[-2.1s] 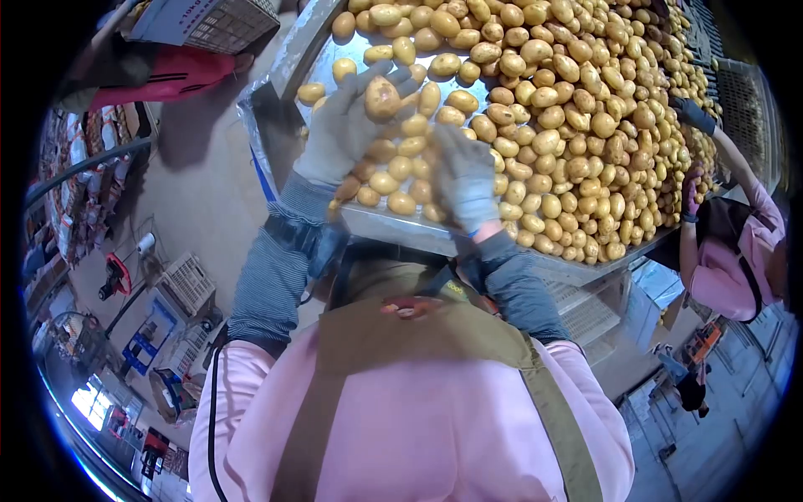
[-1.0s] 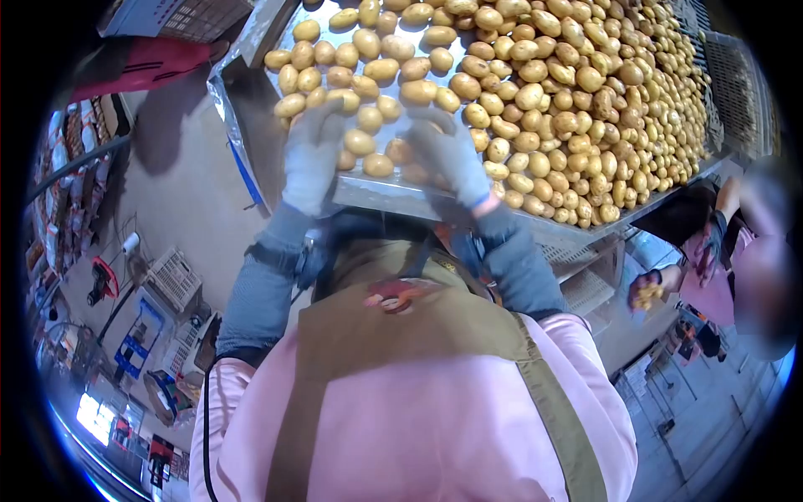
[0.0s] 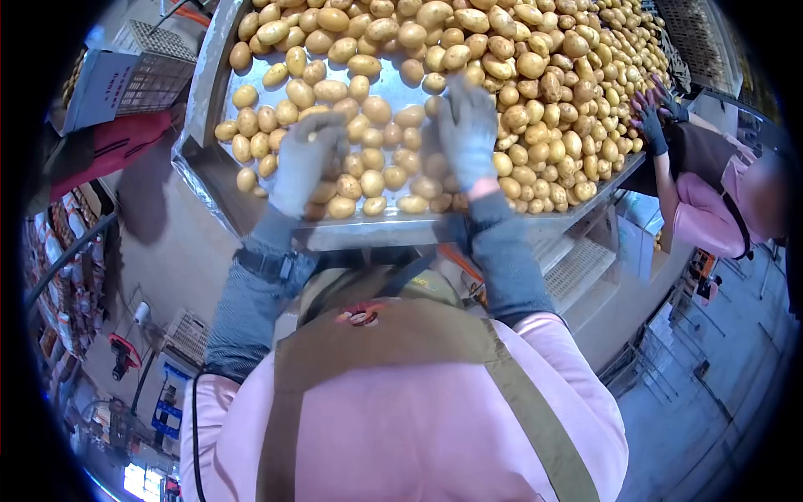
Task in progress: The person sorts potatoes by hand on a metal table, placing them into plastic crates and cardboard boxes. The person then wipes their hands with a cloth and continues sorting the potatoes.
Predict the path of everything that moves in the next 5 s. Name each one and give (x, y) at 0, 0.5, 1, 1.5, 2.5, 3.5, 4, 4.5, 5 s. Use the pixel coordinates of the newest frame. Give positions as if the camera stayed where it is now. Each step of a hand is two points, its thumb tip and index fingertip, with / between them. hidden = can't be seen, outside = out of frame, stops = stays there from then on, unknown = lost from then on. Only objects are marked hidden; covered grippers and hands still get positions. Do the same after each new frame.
left hand: (336, 132)/(343, 120) (393, 63)/(410, 30) (385, 125)/(386, 110) (395, 11)/(373, 1) (367, 9)/(369, 13) (594, 271)/(594, 253) (425, 250)/(427, 250) (373, 211)/(374, 197) (348, 197)/(348, 175)
right hand: (441, 105)/(447, 85) (439, 106)/(458, 83) (454, 83)/(454, 80) (433, 133)/(425, 124) (443, 79)/(425, 71) (589, 290)/(588, 280) (522, 273)/(511, 281) (513, 298)/(512, 293) (441, 142)/(443, 128)

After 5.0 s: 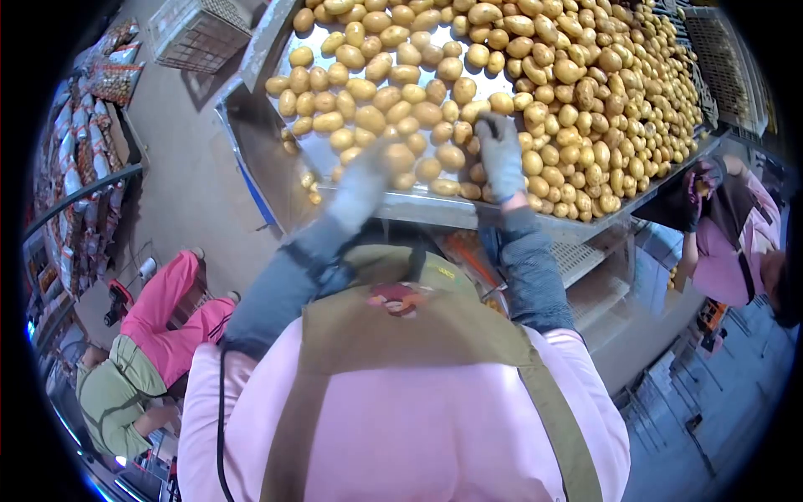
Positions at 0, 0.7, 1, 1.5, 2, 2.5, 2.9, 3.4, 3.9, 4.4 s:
oval yellow potato: hidden hidden (406, 74) (452, 85) hidden hidden hidden hidden hidden hidden
left hand: (384, 160)/(387, 141) (375, 146)/(371, 139) (383, 94)/(383, 75) (452, 106)/(445, 74) (367, 167)/(362, 146) (326, 145)/(315, 133) (322, 159)/(309, 131) (286, 137)/(289, 136) (289, 128)/(286, 117) (293, 145)/(283, 126)
right hand: (480, 126)/(483, 115) (455, 170)/(458, 161) (525, 288)/(527, 284) (509, 164)/(506, 148) (575, 305)/(580, 300) (447, 170)/(461, 147) (398, 135)/(408, 97) (395, 146)/(389, 118) (368, 176)/(351, 155) (362, 129)/(358, 117)

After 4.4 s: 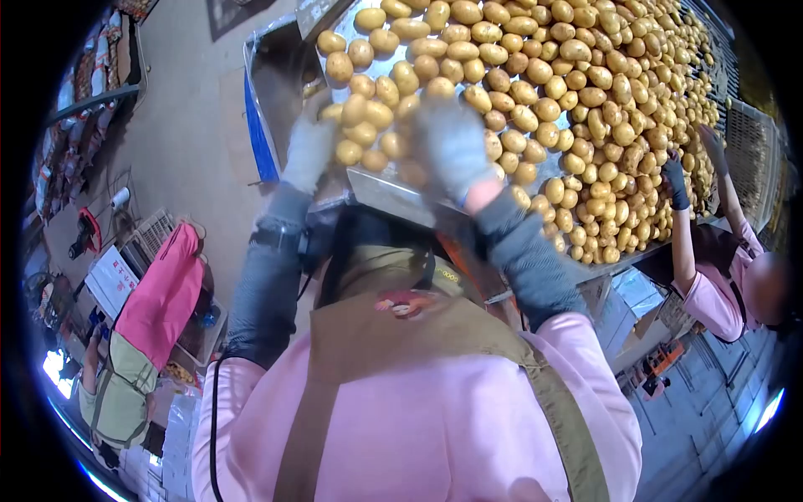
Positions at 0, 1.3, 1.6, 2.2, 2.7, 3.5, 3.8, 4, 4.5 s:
elongated yellow potato: hidden hidden hidden (385, 92) (366, 105) hidden hidden hidden hidden
left hand: (334, 115)/(327, 89) (431, 201)/(441, 182) (351, 103)/(341, 91) (373, 94)/(359, 91) (381, 122)/(359, 95) (457, 131)/(483, 109) (407, 164)/(419, 148) (416, 112)/(422, 90) (464, 116)/(478, 96)
right hand: (421, 123)/(421, 109) (528, 240)/(542, 219) (433, 116)/(438, 81) (457, 185)/(462, 154) (437, 131)/(450, 103) (554, 239)/(554, 229) (480, 167)/(484, 144) (516, 165)/(509, 145) (566, 302)/(564, 301)

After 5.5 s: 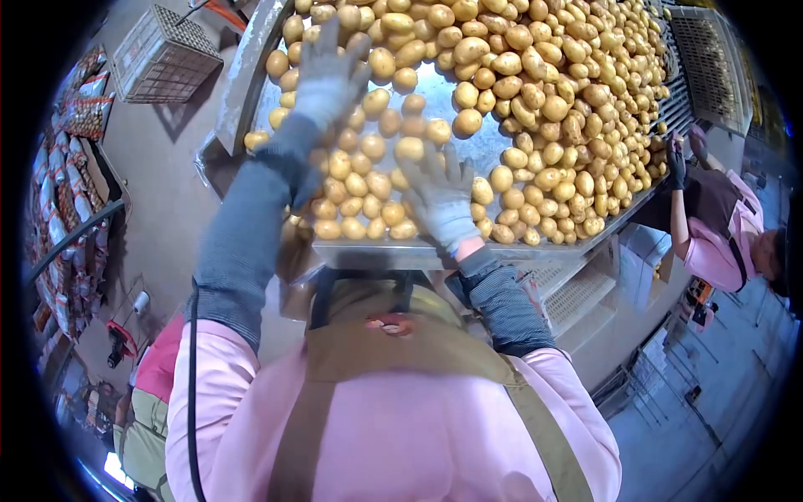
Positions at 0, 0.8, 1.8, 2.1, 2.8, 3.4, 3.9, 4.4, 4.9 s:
left hand: (363, 68)/(364, 35) (410, 196)/(398, 150) (425, 228)/(438, 207) (397, 260)/(409, 240) (285, 187)/(269, 168) (375, 71)/(379, 59) (377, 122)/(384, 108) (469, 112)/(471, 98) (533, 149)/(536, 133)
right hand: (414, 190)/(412, 156) (421, 177)/(389, 173) (563, 379)/(568, 377) (560, 309)/(570, 300) (393, 141)/(392, 116) (473, 114)/(481, 98) (512, 119)/(508, 112) (486, 154)/(488, 147) (502, 207)/(513, 184)

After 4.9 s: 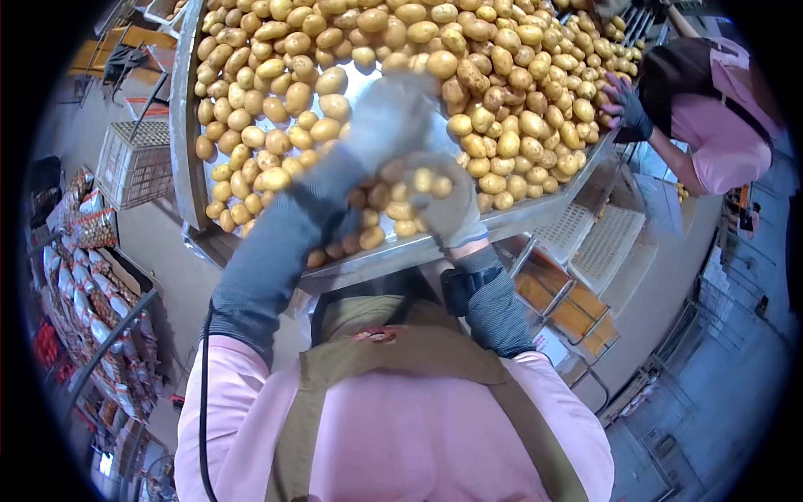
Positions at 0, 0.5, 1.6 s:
handful of small yellow potatoes: (432, 183) hidden (477, 199)
left hand: (431, 111)/(430, 94) (399, 96)/(401, 84) (423, 91)/(435, 84)
right hand: (416, 185)/(420, 156) (441, 153)/(430, 121) (468, 199)/(468, 170)

